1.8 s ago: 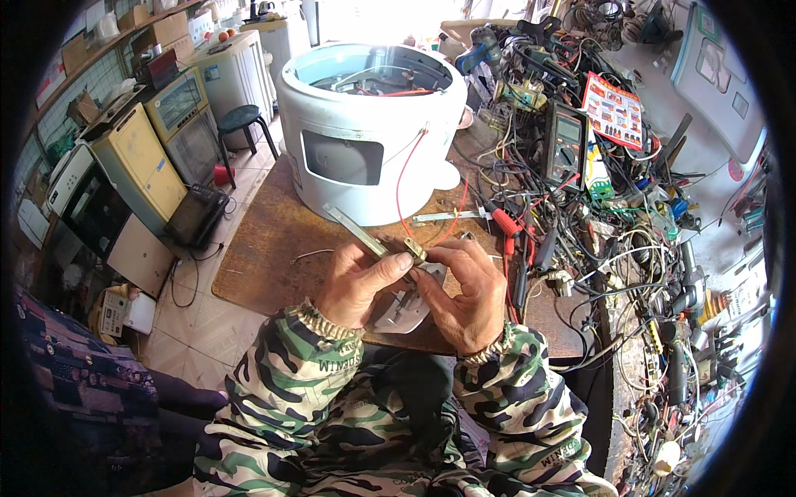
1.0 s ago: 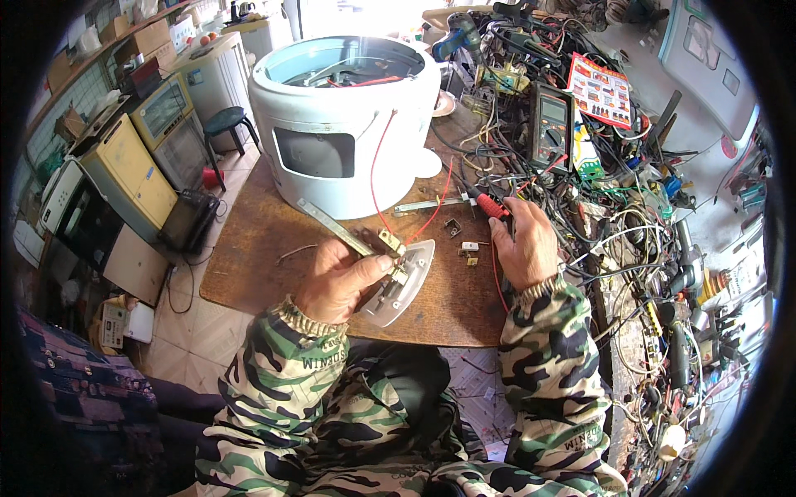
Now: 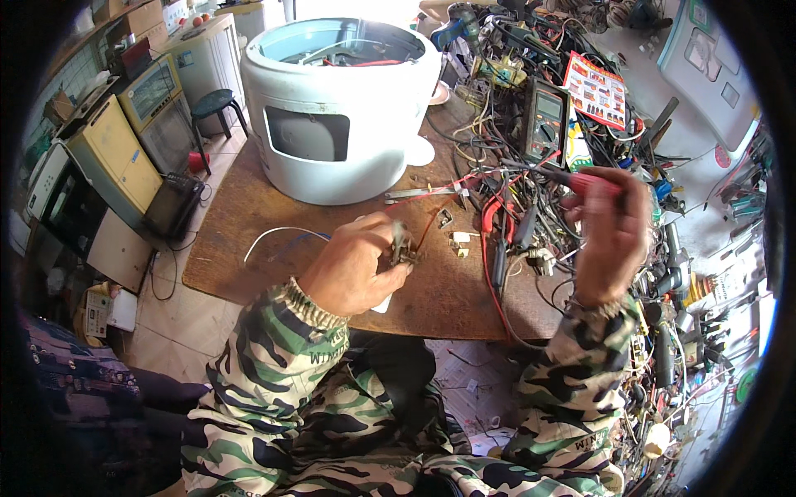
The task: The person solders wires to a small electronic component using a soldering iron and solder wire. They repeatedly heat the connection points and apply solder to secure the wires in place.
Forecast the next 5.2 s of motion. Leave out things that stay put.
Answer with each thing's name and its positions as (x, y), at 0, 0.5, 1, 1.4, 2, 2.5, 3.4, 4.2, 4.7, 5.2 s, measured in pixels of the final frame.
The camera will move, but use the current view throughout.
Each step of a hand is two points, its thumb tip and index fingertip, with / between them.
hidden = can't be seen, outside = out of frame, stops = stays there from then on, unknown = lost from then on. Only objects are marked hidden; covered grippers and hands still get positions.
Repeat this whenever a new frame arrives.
metal lever switch assembly with white panel and red wires: (398, 251) (399, 260) (382, 244) (384, 248) (387, 248) (391, 257) (402, 253) (400, 255) (407, 254) (407, 254)
red-handled screwdriver: (585, 184) (543, 221) (533, 224) (512, 214) (489, 223) (489, 223) (489, 223) hidden hidden hidden
black-handled screwdriver: (525, 229) hidden hidden hidden (523, 219) (558, 200) (488, 186) (455, 207) (452, 215) (463, 220)
left hand: (401, 266)/(403, 246) (401, 272)/(398, 248) (399, 261)/(393, 244) (396, 265)/(387, 248) (398, 269)/(387, 249) (399, 269)/(392, 252) (409, 267)/(399, 248) (406, 267)/(395, 250) (409, 268)/(402, 247) (402, 270)/(404, 245)
right hand: (598, 180)/(597, 169) (562, 193)/(569, 166) (551, 208)/(552, 206) (503, 216)/(514, 211) (514, 220)/(534, 223) (553, 198)/(564, 192) (493, 175)/(499, 127) (456, 176)/(454, 169) (494, 144)/(473, 172) (485, 148)/(485, 197)

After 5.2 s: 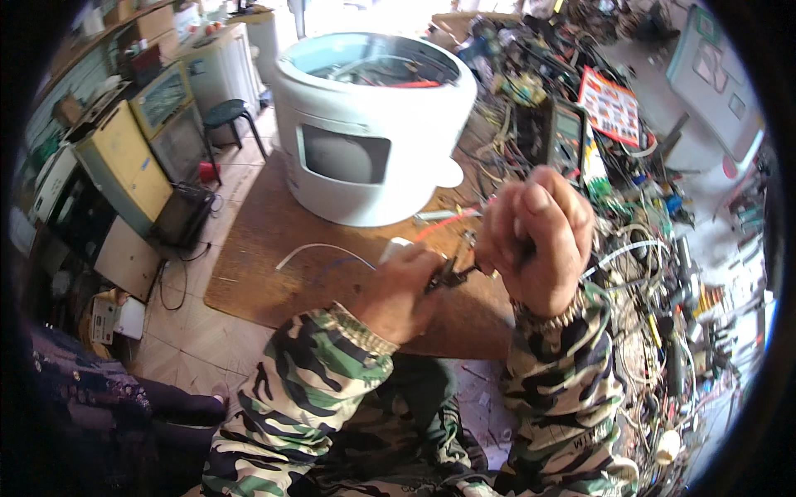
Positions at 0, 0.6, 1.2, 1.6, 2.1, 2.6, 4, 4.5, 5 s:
metal lever switch assembly with white panel and red wires: (442, 276) (436, 275) (446, 274) (457, 272) (427, 276) (433, 275) stops
black-handled screwdriver: (512, 252) (500, 251) (468, 249) (476, 254) (488, 231) (505, 232) (506, 227) stops
left hand: (437, 292)/(439, 267) (437, 288)/(429, 272) (440, 288)/(437, 268) (442, 290)/(447, 264) (432, 286)/(421, 268) (437, 288)/(431, 266) stops
right hand: (535, 184)/(530, 229) (515, 176)/(506, 235) (487, 180)/(473, 204) (553, 172)/(540, 236) (453, 210)/(493, 202) (471, 220)/(508, 214) (495, 221)/(501, 200) (483, 216)/(504, 196) (485, 223)/(503, 203)

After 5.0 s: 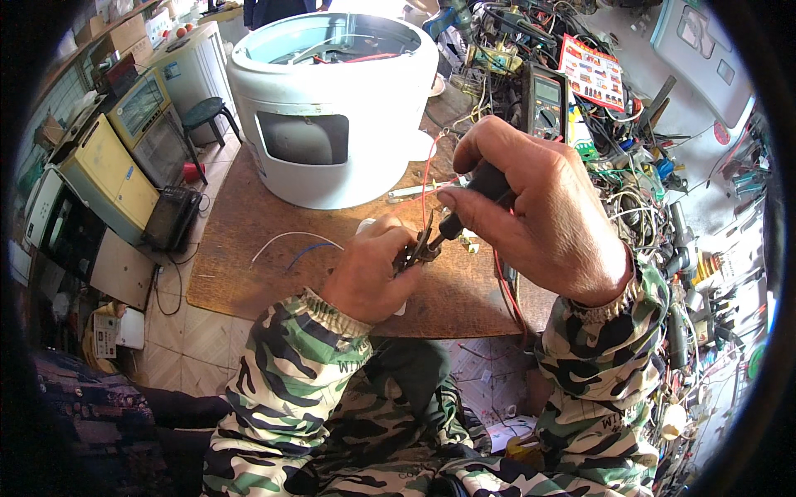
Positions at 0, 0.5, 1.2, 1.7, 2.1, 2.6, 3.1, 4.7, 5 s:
black-handled screwdriver: (479, 193) (479, 193) (480, 200) (479, 197) (481, 214) (475, 212) (477, 204) (466, 217) (563, 171)
right hand: (454, 193)/(473, 170) (451, 193)/(468, 166) (453, 206)/(477, 165) (451, 196)/(466, 167) (526, 163)/(493, 211) (524, 128)/(494, 180) (505, 136)/(467, 179) (499, 141)/(479, 184) (598, 106)/(582, 137)

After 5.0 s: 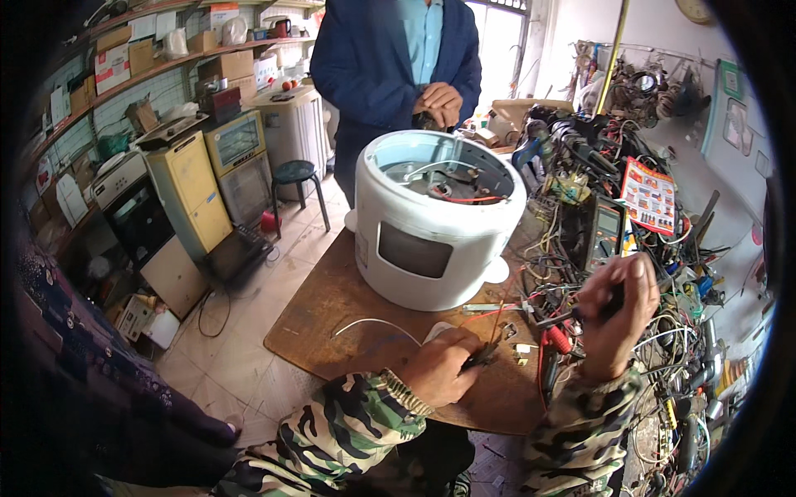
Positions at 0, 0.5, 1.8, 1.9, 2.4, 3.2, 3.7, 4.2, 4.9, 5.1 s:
metal lever switch assembly with white panel and red wires: (480, 355) (457, 355) (466, 363) (470, 362) (481, 359) (506, 350) (502, 351) (501, 352) (475, 359) (469, 359)
black-handled screwdriver: (602, 306) (587, 285) (583, 284) (582, 282) (585, 283) (591, 283) (588, 284) (586, 283) (575, 283) (569, 284)
left hand: (479, 366)/(477, 347) (463, 366)/(464, 352) (476, 372)/(476, 353) (476, 372)/(475, 353) (482, 369)/(478, 353) (498, 365)/(492, 350) (494, 365)/(490, 351) (493, 366)/(489, 351) (479, 369)/(475, 353) (476, 368)/(472, 352)
right hand: (636, 255)/(621, 279) (577, 267)/(575, 278) (568, 277)/(565, 280) (566, 276)/(567, 284) (570, 277)/(572, 282) (579, 276)/(581, 282) (576, 278)/(577, 283) (574, 278)/(576, 284) (557, 284)/(558, 284) (552, 287)/(553, 284)

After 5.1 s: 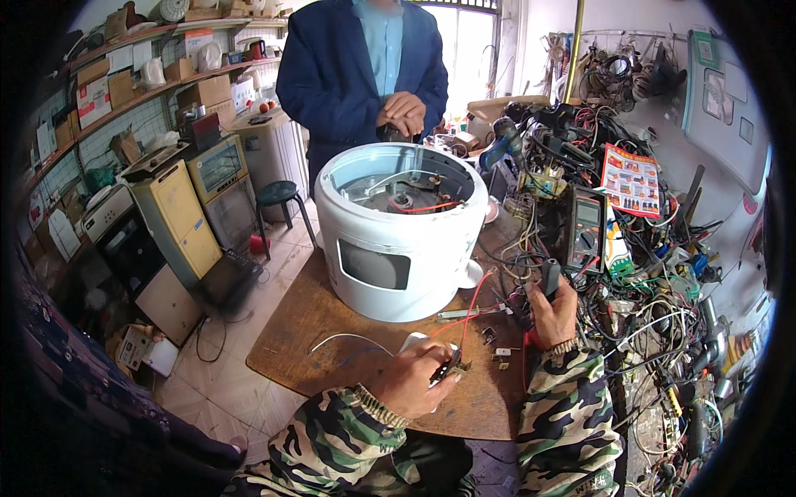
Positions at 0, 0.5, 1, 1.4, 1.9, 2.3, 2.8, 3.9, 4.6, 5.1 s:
black-handled screwdriver: (549, 282) (543, 282) (546, 283) (550, 283) (544, 286) (564, 288) (540, 296) (543, 287) (545, 288) (550, 286)
right hand: (531, 287)/(531, 283) (526, 286)/(532, 288) (528, 289)/(528, 285) (532, 288)/(533, 283) (528, 288)/(533, 288) (547, 280)/(549, 284) (521, 294)/(524, 298) (522, 288)/(525, 290) (523, 286)/(526, 290) (528, 283)/(531, 289)

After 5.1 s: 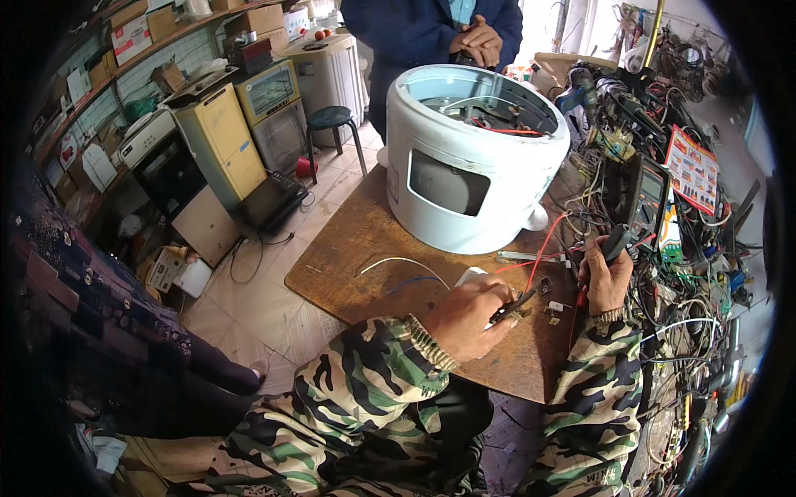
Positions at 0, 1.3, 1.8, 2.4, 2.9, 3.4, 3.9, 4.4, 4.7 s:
metal lever switch assembly with white panel and red wires: (510, 309) (534, 305) (521, 307) (500, 314) stops
black-handled screwdriver: (609, 248) (615, 246) (611, 249) (630, 251) (605, 254) (615, 249) stops
left hand: (512, 321)/(506, 305) (523, 319)/(520, 302) (516, 320)/(515, 303) (505, 323)/(507, 285) (493, 318)/(505, 286) (494, 318)/(498, 296) (499, 322)/(503, 296) (501, 322)/(504, 296) (505, 320)/(501, 301)
right hand: (590, 240)/(591, 247) (597, 240)/(598, 244) (591, 242)/(592, 249) (617, 239)/(607, 238) (586, 250)/(575, 250) (597, 239)/(591, 245) stops

